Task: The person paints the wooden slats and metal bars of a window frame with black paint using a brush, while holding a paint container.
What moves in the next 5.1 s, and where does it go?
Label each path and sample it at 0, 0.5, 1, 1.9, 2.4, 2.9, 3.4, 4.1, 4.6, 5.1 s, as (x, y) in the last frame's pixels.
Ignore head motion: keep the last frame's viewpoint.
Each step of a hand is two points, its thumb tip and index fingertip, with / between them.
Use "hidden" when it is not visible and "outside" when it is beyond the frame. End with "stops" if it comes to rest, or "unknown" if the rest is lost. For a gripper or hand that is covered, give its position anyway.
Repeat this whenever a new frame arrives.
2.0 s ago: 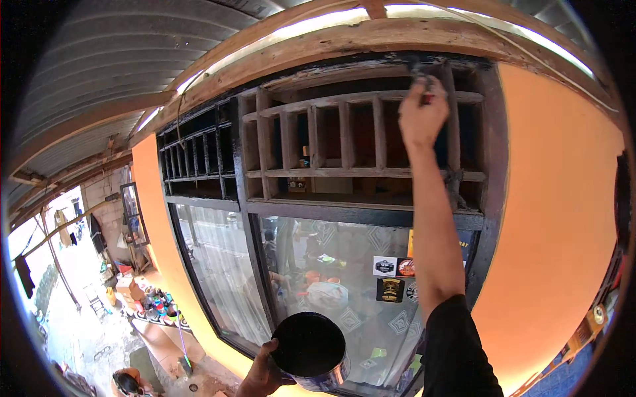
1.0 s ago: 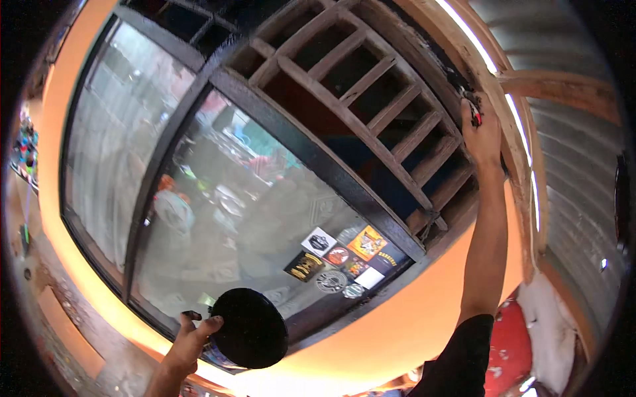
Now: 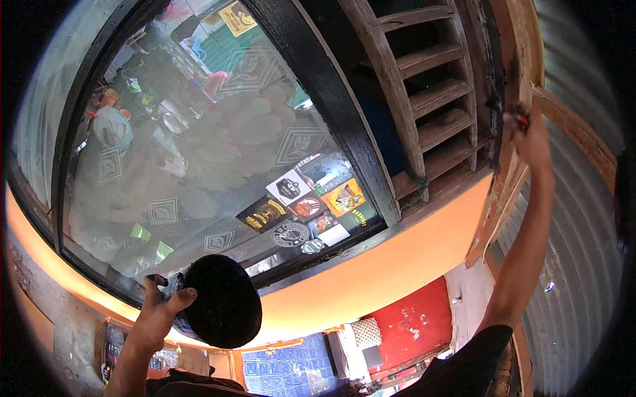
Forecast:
blue can of black paint: (216, 302) (213, 306) (214, 312) (229, 322) (225, 324) (224, 322) (226, 316) (227, 322) (220, 317) (216, 320)
small red-handled paintbrush: (511, 114) (514, 97) (510, 58) (505, 139) (513, 111) (510, 118) (511, 150) (508, 103) (505, 46) (501, 40)
left hand: (188, 294)/(167, 280) (184, 299)/(164, 283) (186, 302)/(164, 285) (204, 310)/(181, 293) (201, 313)/(176, 297) (202, 310)/(176, 292) (204, 306)/(178, 290) (207, 311)/(180, 295) (198, 308)/(172, 292) (194, 311)/(166, 297)
right hand: (506, 108)/(513, 100) (507, 88)/(513, 81) (511, 51)/(511, 55) (504, 130)/(509, 120) (509, 104)/(511, 105) (507, 108)/(516, 107) (506, 134)/(510, 132) (504, 91)/(510, 86) (499, 48)/(501, 35) (497, 35)/(496, 20)

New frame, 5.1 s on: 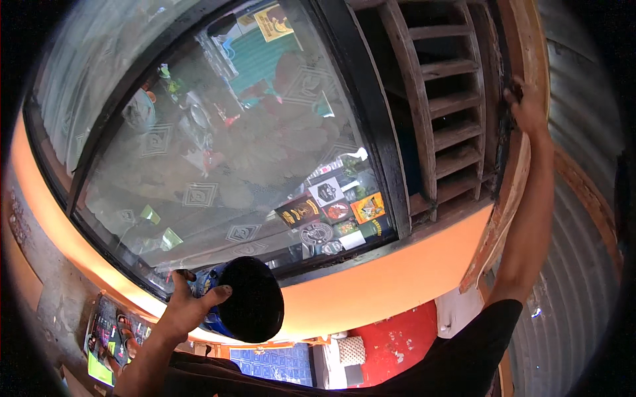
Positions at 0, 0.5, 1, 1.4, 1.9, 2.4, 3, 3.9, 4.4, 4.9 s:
blue can of black paint: (241, 299) (230, 301) (191, 289) (168, 293) (174, 293) (156, 292) (136, 298) (99, 291) (93, 293) (103, 289)
small red-handled paintbrush: (515, 91) (507, 219) (278, 288) (232, 289) (233, 275) (218, 265) (183, 282) (155, 278) (164, 280) (186, 269)
left hand: (226, 286)/(193, 272) (217, 289)/(178, 277) (177, 280)/(141, 281) (153, 286)/(124, 287) (155, 295)/(122, 293) (147, 293)/(111, 293) (128, 303)/(102, 302) (90, 295)/(72, 290) (82, 312)/(68, 298) (97, 309)/(74, 288)
right hand: (511, 87)/(513, 73) (508, 207)/(508, 194) (296, 282)/(292, 283) (250, 287)/(246, 287) (248, 267)/(248, 280) (231, 267)/(231, 258) (188, 266)/(186, 276) (169, 270)/(159, 271) (174, 269)/(171, 269) (195, 260)/(191, 259)

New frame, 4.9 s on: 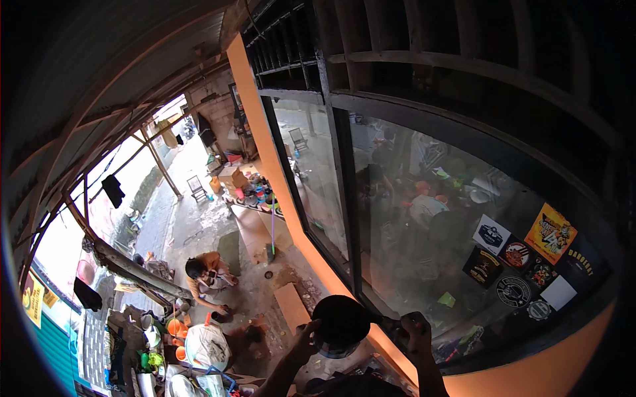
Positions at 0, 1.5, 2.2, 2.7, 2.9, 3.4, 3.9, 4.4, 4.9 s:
blue can of black paint: (339, 327) (365, 330) (355, 292) (327, 291) (326, 290) (309, 287) (300, 287) (299, 297) (302, 290)
small red-handled paintbrush: (395, 324) (402, 344) (402, 305) (336, 290) (332, 291) (313, 285) hidden hidden hidden
left hand: (324, 332)/(317, 319) (344, 319)/(341, 320) (325, 293)/(316, 288) (312, 292)/(299, 285) (309, 295)/(296, 286) (299, 292)/(282, 286) (291, 289)/(276, 291) (290, 295)/(270, 303) (289, 288)/(273, 298)
right hand: (404, 319)/(404, 318) (414, 350)/(409, 348) (404, 311)/(406, 305) (338, 287)/(337, 282) (337, 290)/(334, 289) (317, 283)/(318, 281) (297, 272)/(305, 270) (298, 281)/(305, 278) (305, 277)/(312, 273)

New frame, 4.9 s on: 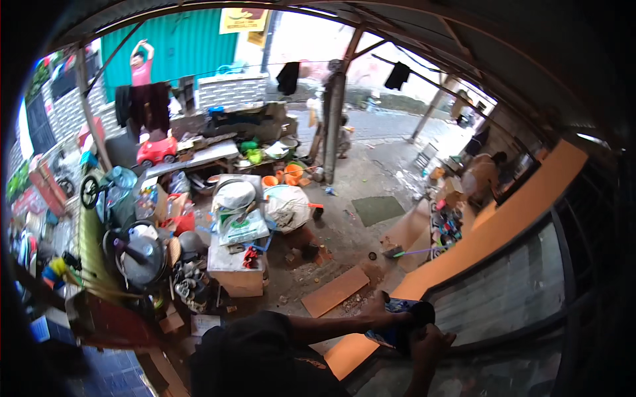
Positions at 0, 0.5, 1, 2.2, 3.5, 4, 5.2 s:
blue can of black paint: (401, 324) (406, 315) (434, 305) (358, 296) (367, 300) (370, 301) (374, 307)
small red-handled paintbrush: hidden (447, 325) (484, 305) hidden hidden hidden hidden
left hand: (404, 314)/(383, 295) (405, 297)/(392, 291) (435, 282)/(430, 287) (347, 279)/(325, 276) (357, 282)/(344, 279) (357, 283)/(344, 282) (361, 292)/(350, 287)
right hand: (418, 326)/(423, 331) (457, 320)/(453, 329) (494, 317)/(483, 321) unknown

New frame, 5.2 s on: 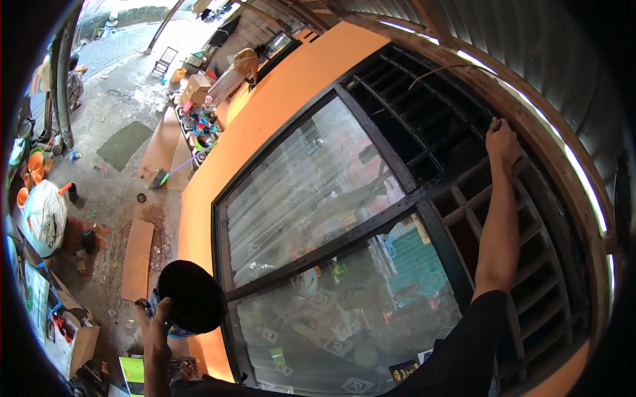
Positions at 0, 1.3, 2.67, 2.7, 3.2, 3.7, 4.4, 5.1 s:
blue can of black paint: (189, 299) (225, 306) (199, 302) (198, 302) (191, 302) (198, 303) (210, 301) (226, 302)
small red-handled paintbrush: (496, 123) (277, 307) (500, 123) (502, 123) (502, 129) (491, 129) (489, 127) (303, 304)
left hand: (164, 300)/(148, 292) (208, 293)/(207, 285) (176, 301)/(160, 295) (175, 301)/(158, 294) (169, 303)/(146, 293) (176, 304)/(152, 294) (184, 302)/(157, 290) (211, 290)/(208, 279)
right hand: (494, 117)/(500, 120) (283, 305)/(287, 302) (502, 117)/(503, 120) (502, 119)/(504, 122) (500, 121)/(503, 125) (491, 122)/(497, 124) (490, 122)/(495, 123) (305, 296)/(314, 300)

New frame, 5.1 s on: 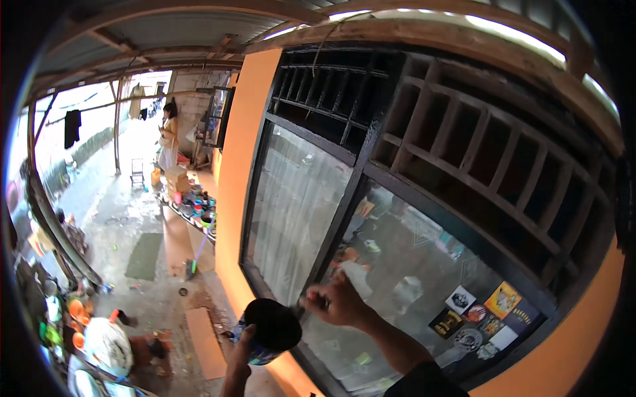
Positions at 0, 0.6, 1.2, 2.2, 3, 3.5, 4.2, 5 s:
blue can of black paint: (269, 331) (290, 332) (302, 325) (347, 338) (313, 327) (295, 317) (296, 325) (284, 322)
small red-handled paintbrush: (309, 303) (312, 309) (315, 313) (371, 332) (353, 320) (351, 317) (341, 332) (335, 325)
left hand: (250, 325)/(250, 319) (285, 328)/(256, 325) (294, 316)/(267, 314) (336, 325)/(320, 321) (295, 312)/(281, 315) (275, 305)/(261, 305) (279, 311)/(276, 311) (265, 310)/(265, 317)
right hand: (307, 295)/(318, 296) (306, 335)/(306, 329) (315, 313)/(322, 311) (367, 335)/(375, 324) (350, 321)/(360, 322) (353, 312)/(355, 321) (355, 327)/(347, 336) (349, 319)/(337, 327)

